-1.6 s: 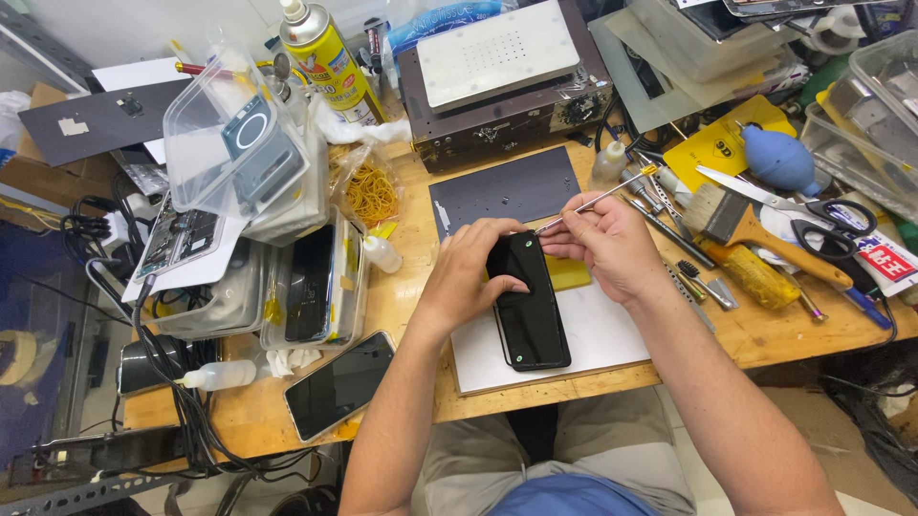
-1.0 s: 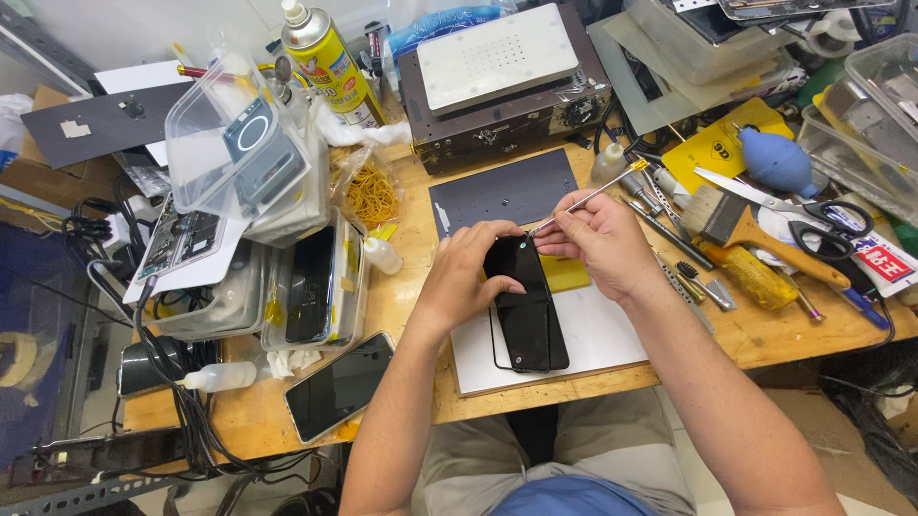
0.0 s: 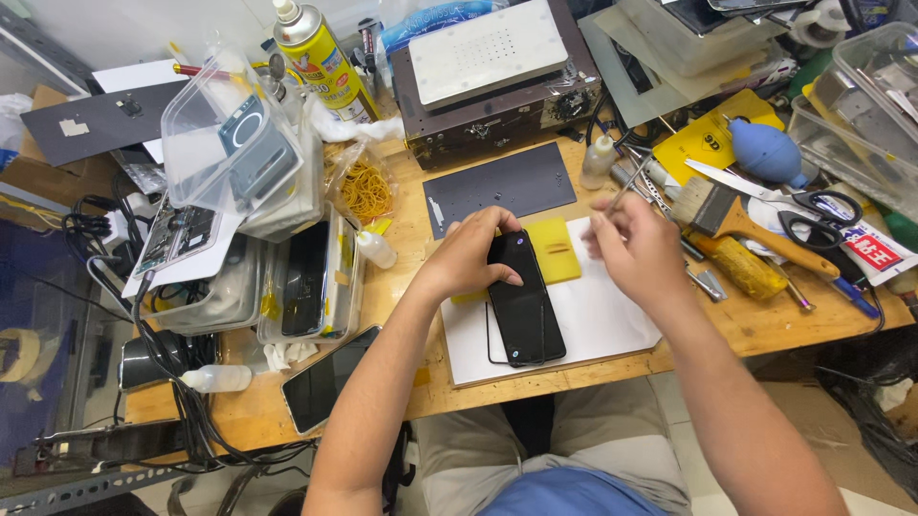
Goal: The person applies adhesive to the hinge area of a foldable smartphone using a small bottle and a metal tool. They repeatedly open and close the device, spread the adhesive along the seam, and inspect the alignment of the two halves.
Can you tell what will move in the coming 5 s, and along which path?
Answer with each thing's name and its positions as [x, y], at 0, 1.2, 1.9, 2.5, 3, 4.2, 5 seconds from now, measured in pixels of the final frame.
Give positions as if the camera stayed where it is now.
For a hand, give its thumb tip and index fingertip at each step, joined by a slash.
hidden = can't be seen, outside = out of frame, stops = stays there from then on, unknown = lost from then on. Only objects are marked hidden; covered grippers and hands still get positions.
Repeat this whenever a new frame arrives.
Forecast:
thin metal tool with yellow end: [618, 199] [638, 262] stops
right hand: [596, 220]/[598, 210] [532, 248]/[539, 233] [527, 253]/[536, 236] [529, 252]/[535, 236] [525, 253]/[528, 232] [526, 252]/[528, 231] [545, 265]/[539, 265]

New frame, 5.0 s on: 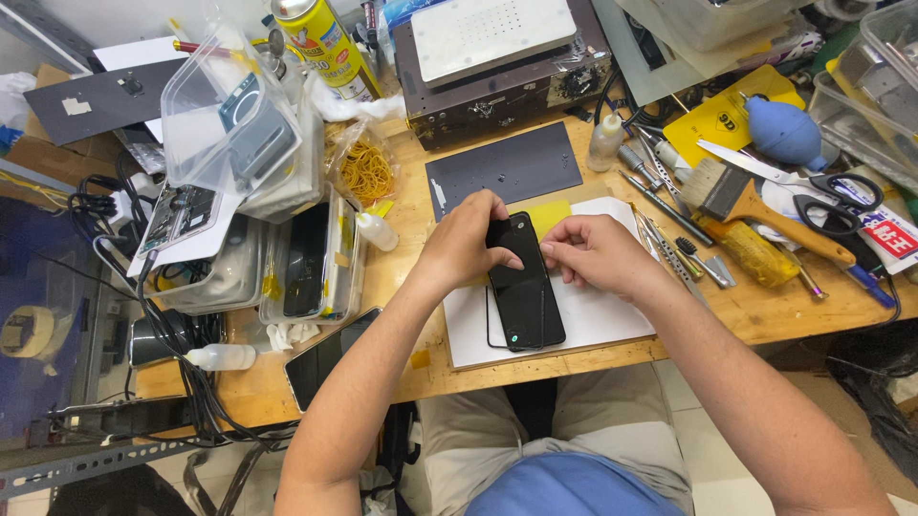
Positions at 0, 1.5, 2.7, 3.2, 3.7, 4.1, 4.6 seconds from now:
small translucent needle-tip bottle: [605, 142] [578, 204] [634, 147] [613, 147] stops
left hand: [516, 269]/[502, 220] [499, 267]/[475, 224] [502, 270]/[477, 227] [497, 266]/[475, 223] [501, 265]/[478, 221] [507, 269]/[487, 223] [515, 266]/[494, 217]
right hand: [546, 249]/[541, 250] [557, 218]/[575, 170] [623, 157]/[649, 114] [599, 165]/[628, 129] [509, 258]/[515, 204] [509, 243]/[504, 207] [521, 245]/[520, 216]

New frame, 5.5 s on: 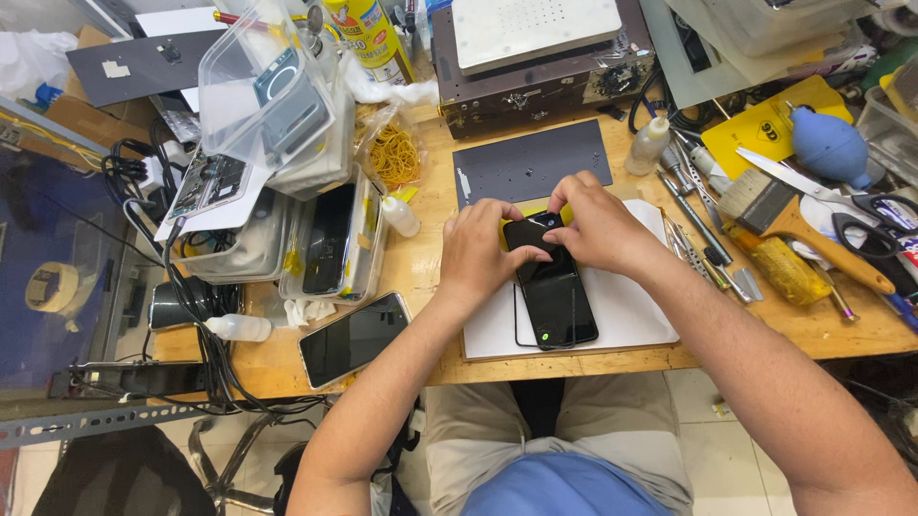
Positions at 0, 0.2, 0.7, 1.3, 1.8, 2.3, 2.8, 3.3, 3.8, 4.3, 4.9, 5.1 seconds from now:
black foldable smartphone: [551, 280] [551, 280] [551, 280] [555, 281] [563, 274] [557, 268] [558, 268] [560, 269] [560, 267] [564, 265] stops
small translucent needle-tip bottle: [647, 146] [647, 146] [647, 146] [647, 147] [471, 139] [432, 256] [432, 261] [439, 261] [437, 258] [418, 226] [424, 237] [425, 236]
left hand: [544, 258]/[517, 220] [544, 259]/[516, 219] [541, 229]/[506, 180] [656, 165]/[680, 130] [493, 148]/[489, 105] [457, 267]/[441, 230] [453, 271]/[439, 236] [456, 272]/[446, 239] [453, 271]/[444, 239] [440, 235]/[417, 205] [450, 244]/[405, 218] [450, 269]/[401, 261]
right hand: [555, 237]/[558, 212] [555, 237]/[558, 211] [551, 234]/[556, 211] [555, 239]/[563, 212] [548, 233]/[550, 206] [542, 228]/[538, 206] [541, 227]/[536, 209] [540, 227]/[538, 207] [541, 227]/[537, 207] [546, 221]/[544, 201] stops

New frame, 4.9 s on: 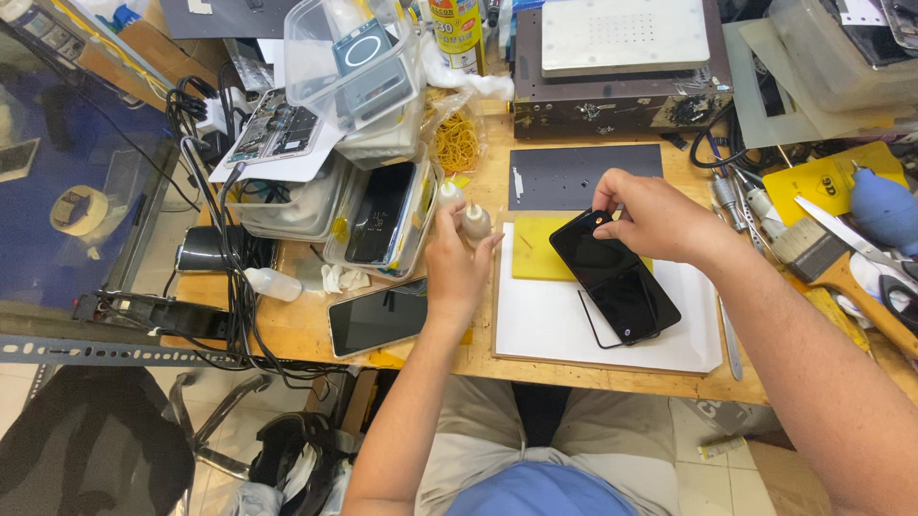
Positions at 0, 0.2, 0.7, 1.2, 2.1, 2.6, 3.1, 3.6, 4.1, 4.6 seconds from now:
left hand: [501, 237]/[463, 204] [506, 260]/[464, 242] [581, 258]/[560, 219] [581, 255]/[561, 225] [576, 260]/[553, 234] [578, 262]/[553, 235] [579, 262]/[551, 236] [578, 262]/[550, 237] [578, 263]/[550, 240] [588, 270]/[552, 236]

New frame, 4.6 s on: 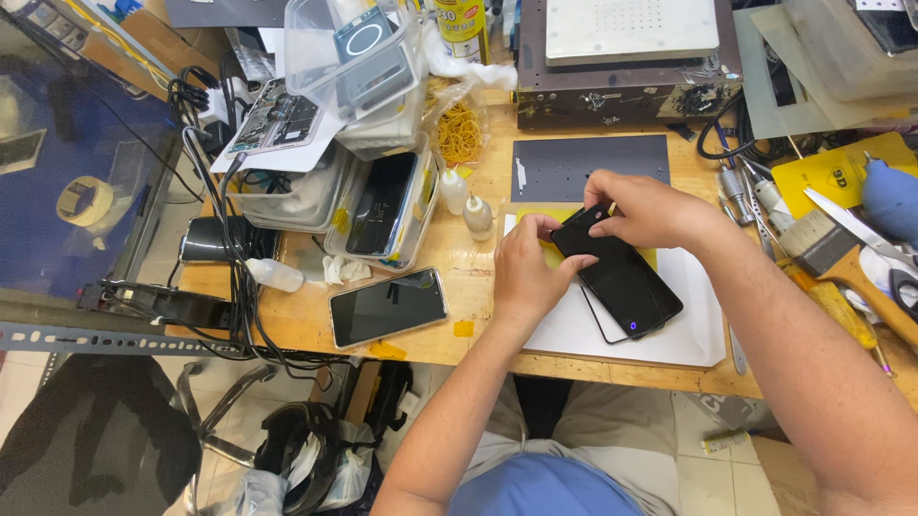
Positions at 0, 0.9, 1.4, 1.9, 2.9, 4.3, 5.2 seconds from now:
black foldable smartphone: [614, 271] [611, 252] [604, 237] [603, 239] [605, 240] stops
left hand: [589, 264]/[554, 229] [598, 240]/[577, 194] [588, 228]/[588, 174] [582, 241]/[587, 177] [578, 234]/[588, 178] [580, 234]/[586, 156] [625, 315]/[563, 205]
right hand: [595, 229]/[596, 207] [633, 212]/[628, 185] [630, 215]/[646, 185] [634, 216]/[651, 187] [633, 240]/[649, 187] [655, 173]/[649, 175] [664, 206]/[672, 211]

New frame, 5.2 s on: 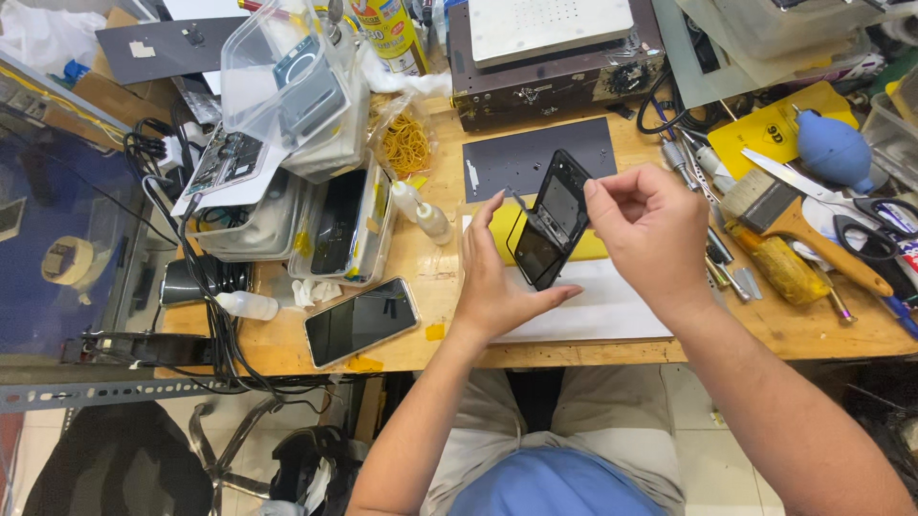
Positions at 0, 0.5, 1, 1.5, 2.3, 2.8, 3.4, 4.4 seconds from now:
black foldable smartphone: [551, 224] [520, 240] [501, 253] [511, 277] [516, 303] [519, 278] [531, 248] [555, 245]
left hand: [576, 296]/[500, 197] [569, 286]/[531, 207] [539, 298]/[518, 223] [553, 318]/[531, 240] [463, 395]/[461, 238] [441, 254]/[472, 237] [465, 241]/[500, 237] [467, 253]/[499, 232]
right hand: [592, 185]/[601, 189] [549, 241]/[568, 230] [524, 282]/[546, 251] [545, 346]/[552, 226] [530, 347]/[532, 264] [535, 319]/[524, 228] [549, 287]/[538, 193] [581, 297]/[571, 196]

